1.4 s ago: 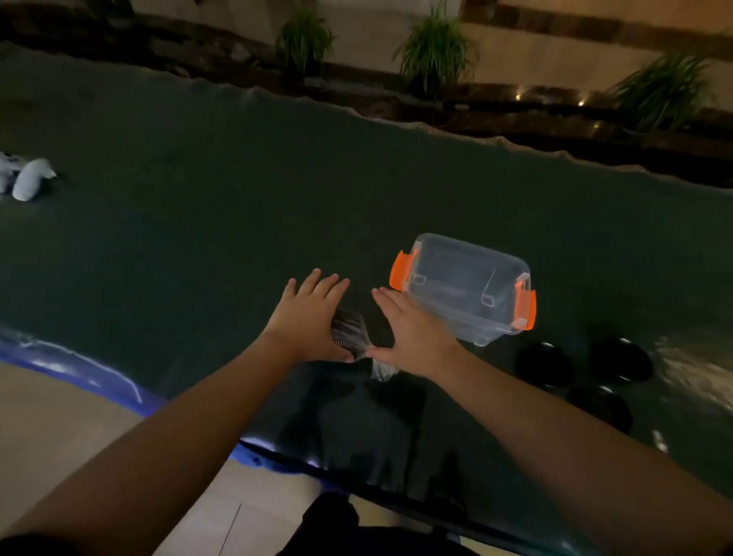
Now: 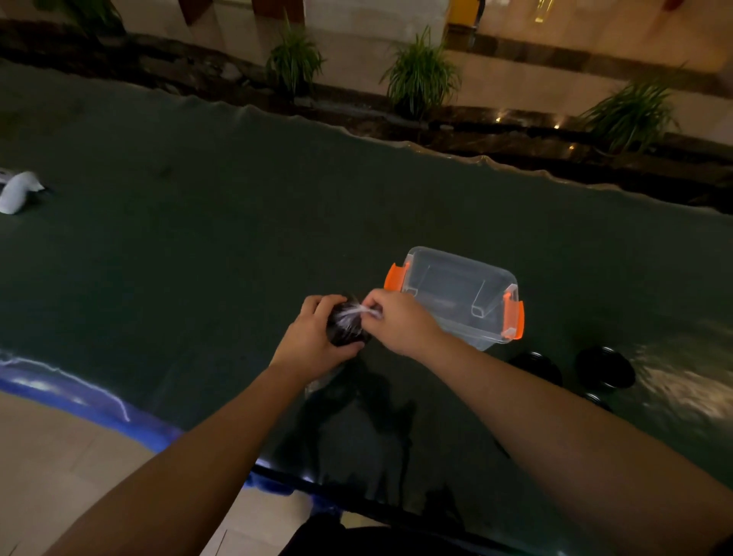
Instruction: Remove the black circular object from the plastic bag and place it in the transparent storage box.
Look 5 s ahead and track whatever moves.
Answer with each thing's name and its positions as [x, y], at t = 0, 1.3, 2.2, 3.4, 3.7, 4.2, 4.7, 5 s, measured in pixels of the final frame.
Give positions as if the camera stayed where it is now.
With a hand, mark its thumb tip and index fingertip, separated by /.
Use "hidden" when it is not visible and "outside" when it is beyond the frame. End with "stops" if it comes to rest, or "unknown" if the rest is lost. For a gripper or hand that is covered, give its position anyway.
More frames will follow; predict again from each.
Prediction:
clear plastic bag: [353, 320] [350, 360] [355, 354] [358, 352] [355, 353] [361, 358] [387, 367] [405, 378]
stack of black lids: [348, 322] [352, 354] [357, 343] [360, 327] [356, 328] [358, 341] [373, 348] [386, 348]
stack of black lids: hidden [349, 379] [357, 373] [357, 369] [355, 368] [355, 356] [355, 348] [364, 346]
left hand: [360, 350]/[345, 303] [331, 327]/[327, 321] [321, 312]/[320, 309] [338, 345]/[337, 297] [338, 345]/[340, 296] [342, 380]/[309, 298] [374, 384]/[359, 324] [378, 382]/[371, 320]
right hand: [363, 314]/[362, 316] [369, 327]/[365, 316] [384, 334]/[373, 303] [376, 369]/[370, 354] [364, 342]/[351, 307] [367, 389]/[336, 300] [388, 359]/[369, 311] [417, 353]/[386, 313]

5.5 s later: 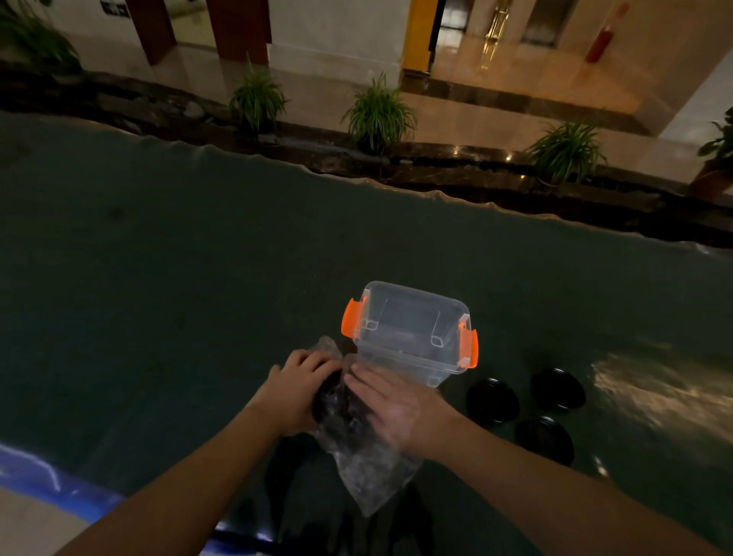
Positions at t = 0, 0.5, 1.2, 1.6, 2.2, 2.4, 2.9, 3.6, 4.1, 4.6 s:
clear plastic bag: [361, 436] [355, 441] [355, 437] [356, 436] [350, 438] [349, 437] [348, 422] [360, 415] [360, 420] [364, 423]
stack of black lids: [347, 410] [350, 427] [343, 428] [348, 434] [350, 442] [351, 441] [379, 461] [422, 363] [401, 321] [386, 336]
left hand: [325, 429]/[342, 365] [319, 424]/[341, 379] [316, 437]/[328, 374] [316, 435]/[327, 371] [314, 430]/[327, 371] [315, 430]/[329, 372] [316, 421]/[328, 365] [324, 416]/[331, 361] [323, 413]/[325, 356] [325, 434]/[317, 379]
right hand: [363, 411]/[345, 369] [365, 436]/[347, 390] [355, 433]/[342, 392] [357, 428]/[343, 400] [361, 457]/[343, 412] [340, 434]/[340, 383] [396, 471]/[356, 421] [445, 384]/[413, 325] [423, 333]/[387, 297] [409, 333]/[366, 324]

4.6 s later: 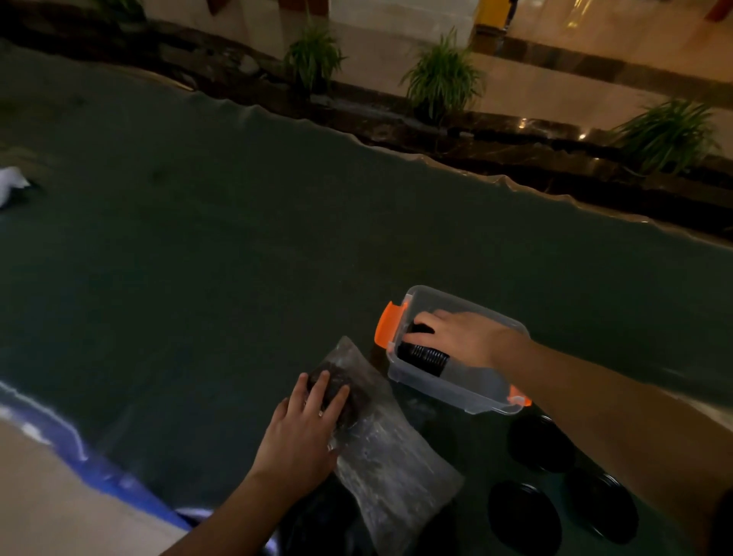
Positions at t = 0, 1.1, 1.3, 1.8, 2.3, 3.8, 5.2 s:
clear plastic bag: [387, 449] [386, 447] [385, 439] [382, 443] [370, 439] [353, 419] [367, 415]
stack of black lids: [424, 351] [419, 349] [422, 352] [422, 352] [422, 352] [422, 352] [463, 364]
stack of black lids: [337, 404] [340, 400] [342, 398] [343, 404] [340, 403] [348, 431] [530, 388]
left hand: [343, 453]/[341, 390] [344, 448]/[342, 382] [345, 446]/[341, 374] [336, 448]/[336, 367] [334, 449]/[328, 368] [322, 443]/[297, 353] [468, 366]/[474, 339]
right hand: [451, 350]/[403, 334] [459, 356]/[418, 318] [466, 360]/[435, 312] [461, 531]/[448, 503] [409, 472]/[386, 428] [363, 433]/[333, 391] [554, 408]/[519, 343]

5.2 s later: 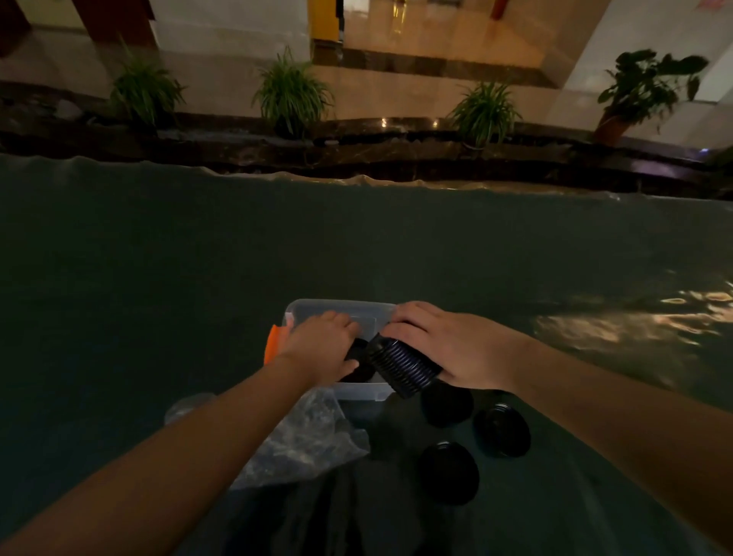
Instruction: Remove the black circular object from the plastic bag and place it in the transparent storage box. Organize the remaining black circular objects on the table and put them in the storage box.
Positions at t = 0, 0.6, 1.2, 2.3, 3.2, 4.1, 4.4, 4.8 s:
stack of black lids: [357, 360] [312, 353] [302, 350] [322, 359] [306, 359] [317, 361] stops
stack of black lids: [404, 362] [410, 361] [407, 357] [363, 367] [348, 367] [361, 360] stops
left hand: [359, 361]/[360, 334] [360, 372]/[372, 344] [345, 368]/[339, 345] [322, 367]/[313, 322] [319, 375]/[289, 323] [321, 363]/[305, 292] [343, 365]/[327, 278] [442, 418]/[421, 317]
right hand: [429, 371]/[384, 327] [437, 374]/[392, 330] [430, 362]/[383, 326] [376, 361]/[338, 354] [362, 359]/[331, 342] [360, 349]/[341, 298] [375, 353]/[381, 282] [488, 387]/[511, 311]

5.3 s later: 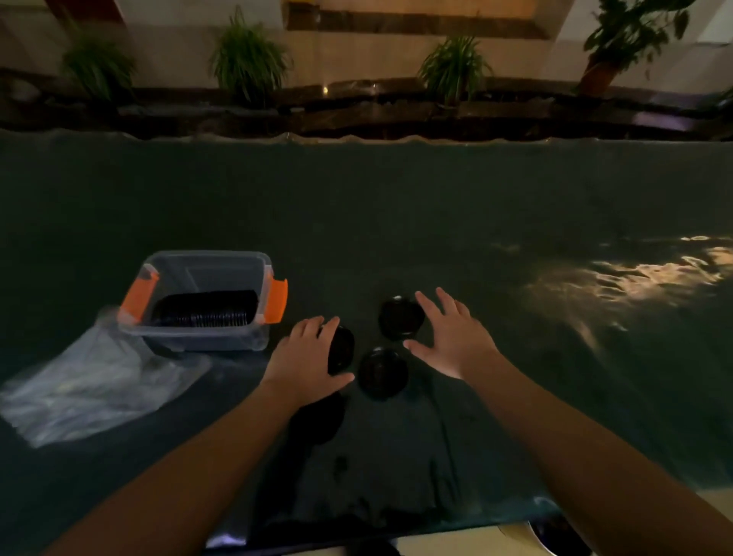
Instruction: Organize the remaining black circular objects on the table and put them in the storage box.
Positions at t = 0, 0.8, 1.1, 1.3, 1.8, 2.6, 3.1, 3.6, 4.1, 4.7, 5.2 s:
black round lid: [337, 349] [329, 347] [320, 372] [321, 398] [321, 412] [317, 410] hidden hidden hidden hidden hidden
black round lid: [401, 318] [395, 320] [391, 314] [386, 325] [380, 371] [377, 372] [315, 409] [324, 408] [316, 407] [283, 332] [264, 283]
left hand: [353, 375]/[333, 314] [343, 369]/[331, 316] [339, 399]/[322, 342] [340, 424]/[322, 364] [340, 451]/[318, 378] [329, 443]/[295, 382] [295, 451]/[275, 387] [288, 418]/[295, 398] [279, 414]/[292, 414] [209, 332]/[216, 316] [240, 318]/[244, 280]
right hand: [407, 341]/[421, 291] [384, 333]/[390, 288] [374, 334]/[386, 288] [367, 353]/[378, 300] [365, 400]/[373, 341] [362, 398]/[368, 341] [295, 443]/[301, 368] [294, 442]/[317, 396] [287, 423]/[310, 403] [246, 349]/[258, 342] [224, 291]/[245, 282]

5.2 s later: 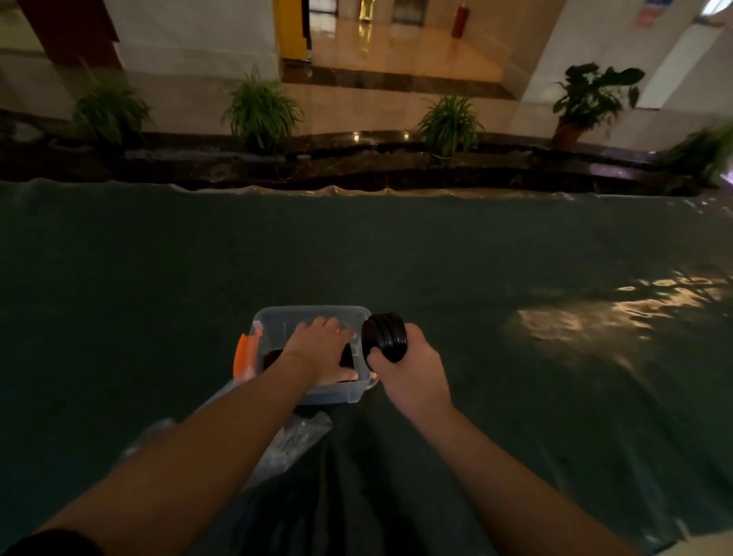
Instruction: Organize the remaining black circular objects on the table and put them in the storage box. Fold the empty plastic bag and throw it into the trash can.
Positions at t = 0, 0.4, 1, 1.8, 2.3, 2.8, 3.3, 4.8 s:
clear plastic bag: [269, 445] [269, 445] [269, 445] [269, 445] [269, 445] [269, 445] [234, 515] [244, 518]
black round lid: [385, 338] [353, 337] [338, 358] hidden hidden hidden hidden hidden
left hand: [359, 372]/[350, 334] [344, 370]/[338, 344] [338, 373]/[340, 342] [330, 363]/[330, 320] [223, 360]/[197, 290] [147, 441]/[148, 393] [191, 552]/[199, 466] [223, 473]/[215, 442]
right hand: [374, 350]/[388, 340] [346, 348]/[363, 337] [339, 370]/[341, 356] [341, 369]/[345, 336] [272, 376]/[285, 286] [200, 432]/[217, 373] [288, 532]/[275, 513] [324, 482]/[353, 441]

